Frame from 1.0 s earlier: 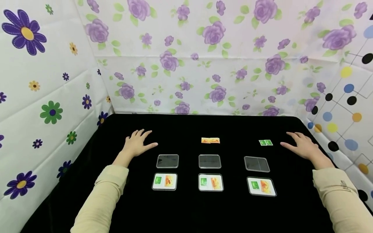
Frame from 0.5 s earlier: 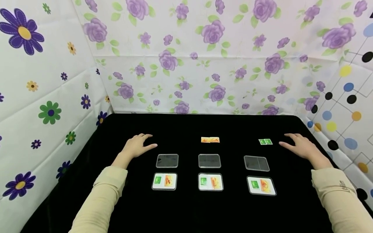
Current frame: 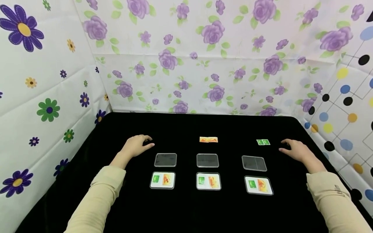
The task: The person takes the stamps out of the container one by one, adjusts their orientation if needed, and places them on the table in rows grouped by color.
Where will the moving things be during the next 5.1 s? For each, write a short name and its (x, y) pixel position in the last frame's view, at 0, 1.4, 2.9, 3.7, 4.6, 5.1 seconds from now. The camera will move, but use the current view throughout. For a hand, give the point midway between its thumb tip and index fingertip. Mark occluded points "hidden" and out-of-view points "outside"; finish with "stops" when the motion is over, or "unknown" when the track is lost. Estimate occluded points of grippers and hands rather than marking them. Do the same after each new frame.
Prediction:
left hand: (151, 142) (148, 153) (150, 179) (153, 180) stops
right hand: (276, 145) (271, 148) (242, 157) (218, 172) (206, 176) (191, 180)

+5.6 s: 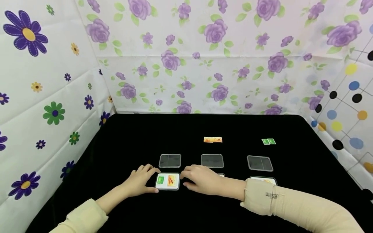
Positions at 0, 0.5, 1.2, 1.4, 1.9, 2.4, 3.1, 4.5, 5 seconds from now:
right hand: (180, 181) (173, 180) (165, 179) (164, 182) (158, 178) (157, 177) (158, 178) (159, 177) (161, 176)

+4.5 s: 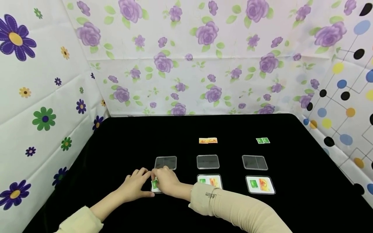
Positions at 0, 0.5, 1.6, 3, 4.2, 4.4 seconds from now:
green stamp: (155, 183) (155, 185) (162, 184) (180, 181) (206, 164) (212, 160)
right hand: (155, 180) (156, 179) (161, 179) (179, 177) (204, 161) (210, 157)

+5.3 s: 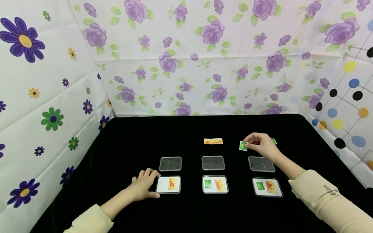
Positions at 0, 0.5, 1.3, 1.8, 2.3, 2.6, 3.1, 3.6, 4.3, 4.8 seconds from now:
green stamp: (243, 146) (251, 142) (257, 140) (260, 142) stops
right hand: (242, 143) (249, 138) (254, 137) (256, 139) stops

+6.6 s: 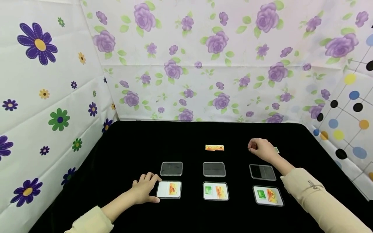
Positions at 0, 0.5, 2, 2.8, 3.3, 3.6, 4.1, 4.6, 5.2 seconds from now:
right hand: (246, 149) (239, 153) (224, 164) (212, 166) (201, 174) (198, 176) (188, 180) (181, 183) (174, 185)

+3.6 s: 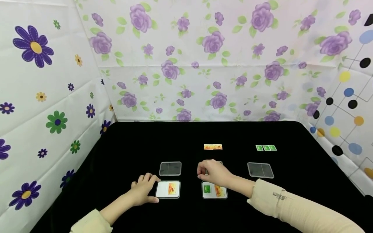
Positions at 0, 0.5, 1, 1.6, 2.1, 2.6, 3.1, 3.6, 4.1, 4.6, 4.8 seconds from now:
right hand: (196, 175) (187, 179) (179, 183) (173, 184) (171, 187) (171, 187) (172, 187) stops

